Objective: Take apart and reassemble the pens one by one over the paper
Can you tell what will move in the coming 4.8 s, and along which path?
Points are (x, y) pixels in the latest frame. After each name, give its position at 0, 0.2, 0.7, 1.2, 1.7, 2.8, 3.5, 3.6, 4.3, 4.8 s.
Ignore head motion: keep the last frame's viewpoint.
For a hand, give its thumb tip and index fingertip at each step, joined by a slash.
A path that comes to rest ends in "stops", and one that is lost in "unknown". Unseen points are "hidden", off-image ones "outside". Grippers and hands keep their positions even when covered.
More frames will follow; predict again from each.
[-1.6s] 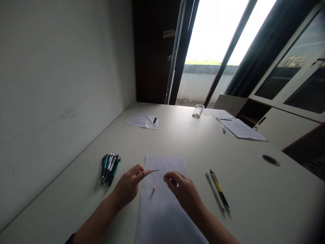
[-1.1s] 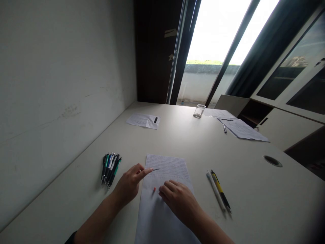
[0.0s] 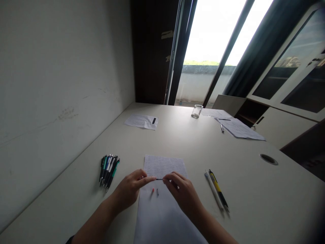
pink pen barrel: (147, 180) (147, 177) (144, 175) (144, 173) (148, 179) (160, 188) (179, 185) (181, 186) (180, 199) (180, 201)
thin ink refill: (159, 179) (160, 177) (174, 172) (168, 195) (167, 199) stops
left hand: (141, 180)/(156, 178) (140, 179)/(154, 176) (137, 177)/(152, 173) (142, 176)/(149, 173) (149, 183)/(154, 179) (149, 183)/(151, 181) (142, 174)/(145, 171) (142, 175)/(146, 170) (141, 178)/(146, 171) (141, 178)/(146, 171)
right hand: (166, 180)/(165, 184) (171, 176)/(171, 181) (189, 177)/(187, 177) (175, 212)/(171, 216) (174, 208)/(172, 211) (176, 199)/(172, 195) (191, 204)/(187, 206) (193, 205)/(189, 207) (188, 228)/(185, 230) (190, 228)/(186, 229)

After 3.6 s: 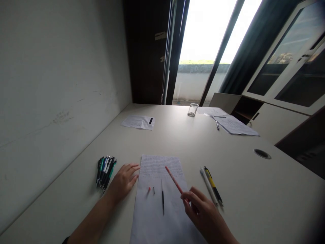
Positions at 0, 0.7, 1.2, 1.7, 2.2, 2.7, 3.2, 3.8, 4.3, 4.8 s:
pink pen barrel: (176, 183) (175, 196) (175, 198) (178, 201) (178, 201) (178, 201) (176, 197) (178, 196) (178, 195) (183, 186)
right hand: (187, 201)/(183, 203) (183, 224)/(180, 225) (184, 223)/(181, 224) (188, 219)/(184, 219) (188, 219)/(183, 219) (186, 217)/(182, 217) (183, 223)/(177, 220) (185, 221)/(183, 222) (188, 215)/(180, 210) (190, 199)/(185, 192)

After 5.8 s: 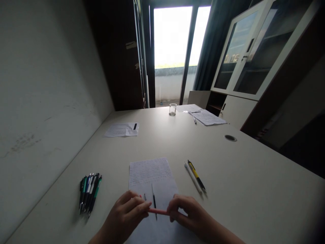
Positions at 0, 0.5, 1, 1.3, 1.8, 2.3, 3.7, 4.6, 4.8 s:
pink pen barrel: (155, 211) (144, 200) (140, 191) (140, 191) (139, 191) (140, 190) (143, 196) (149, 205) (149, 207)
thin ink refill: (154, 201) (154, 201) (154, 201) (153, 201) (157, 199) (171, 192) (182, 187) (165, 203) (166, 204)
left hand: (146, 210)/(153, 204) (138, 202)/(143, 201) (133, 196)/(142, 190) (134, 196)/(142, 190) (133, 195)/(141, 191) (134, 196)/(142, 190) (138, 200)/(145, 198) (144, 209)/(147, 206) (145, 211)/(147, 207)
right hand: (172, 215)/(170, 217) (170, 210)/(165, 211) (166, 220)/(155, 211) (164, 219)/(159, 215) (166, 216)/(159, 213) (165, 213)/(164, 214) (189, 189)/(189, 188) (169, 204)/(169, 206) (168, 204)/(169, 210)

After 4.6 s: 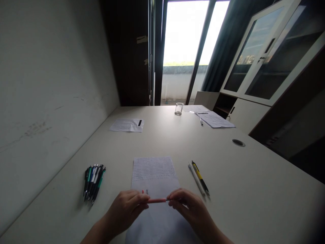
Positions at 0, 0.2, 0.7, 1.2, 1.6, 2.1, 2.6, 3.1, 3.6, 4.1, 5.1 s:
pink pen barrel: (151, 201) (152, 202) (152, 202) (153, 202) (153, 203) (153, 205) (152, 208) (153, 208) (153, 207) (153, 208) (151, 216)
left hand: (147, 204)/(149, 201) (148, 206)/(150, 202) (149, 207)/(146, 202) (149, 207)/(146, 204) (149, 206)/(147, 205) (146, 208)/(146, 209) (148, 209)/(150, 208) (149, 210)/(152, 209) (148, 208)/(152, 208) (148, 209)/(152, 209) (146, 216)/(148, 220)
right hand: (172, 202)/(172, 203) (171, 202)/(172, 207) (169, 203)/(169, 207) (170, 201)/(171, 206) (169, 201)/(171, 207) (169, 203)/(170, 207) (168, 208)/(169, 213) (168, 208)/(168, 213) (169, 209)/(168, 211) (168, 208)/(168, 213) (150, 194)/(148, 190)

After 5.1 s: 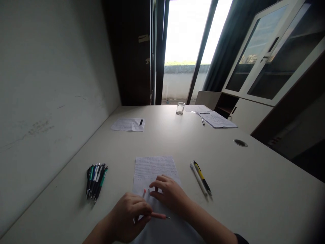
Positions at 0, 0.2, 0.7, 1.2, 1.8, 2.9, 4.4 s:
pink pen barrel: (154, 215) (153, 215) (152, 214) (153, 213) (150, 199) (152, 201) (152, 202)
small silver pen tip: (150, 192) (150, 192) (151, 192) (152, 192) (168, 192) (162, 200) (163, 202)
left hand: (148, 215)/(151, 219) (148, 215)/(149, 219) (147, 216)/(150, 218) (146, 214)/(150, 217) (146, 202)/(148, 204) (147, 203)/(151, 204) (147, 205)/(151, 205)
right hand: (152, 194)/(150, 190) (149, 193)/(147, 190) (151, 192)/(149, 191) (154, 189)/(153, 190) (170, 191)/(171, 189) (163, 200)/(165, 198) (163, 202)/(165, 206)

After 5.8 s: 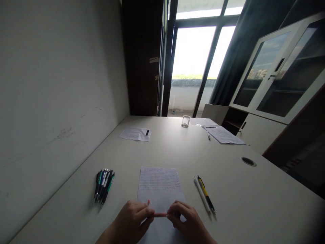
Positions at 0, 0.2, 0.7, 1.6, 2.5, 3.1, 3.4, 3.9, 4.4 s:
pink pen barrel: (156, 215) (156, 220) (155, 223) (154, 223) (144, 220) (145, 214) (154, 204) (158, 202) (159, 203)
small silver pen tip: (167, 216) (167, 220) (166, 224) (165, 224) (156, 220) (156, 213) (164, 203) (168, 202) (169, 204)
small pink pen cap: (148, 202) (148, 202) (148, 202) (148, 202) (148, 202) (159, 203) (175, 204) (172, 202) (171, 204)
left hand: (151, 216)/(155, 217) (151, 222)/(154, 222) (151, 222)/(154, 224) (149, 222)/(154, 225) (141, 222)/(146, 225) (142, 216)/(148, 216) (151, 204)/(155, 205) (155, 203)/(160, 202) (155, 204)/(159, 204)
right hand: (169, 215)/(170, 219) (170, 220)/(171, 225) (169, 224)/(168, 229) (169, 226)/(168, 230) (153, 203)/(149, 201) (161, 203)/(160, 205) (177, 204)/(176, 206) (176, 204)/(175, 206) (175, 205)/(174, 207)

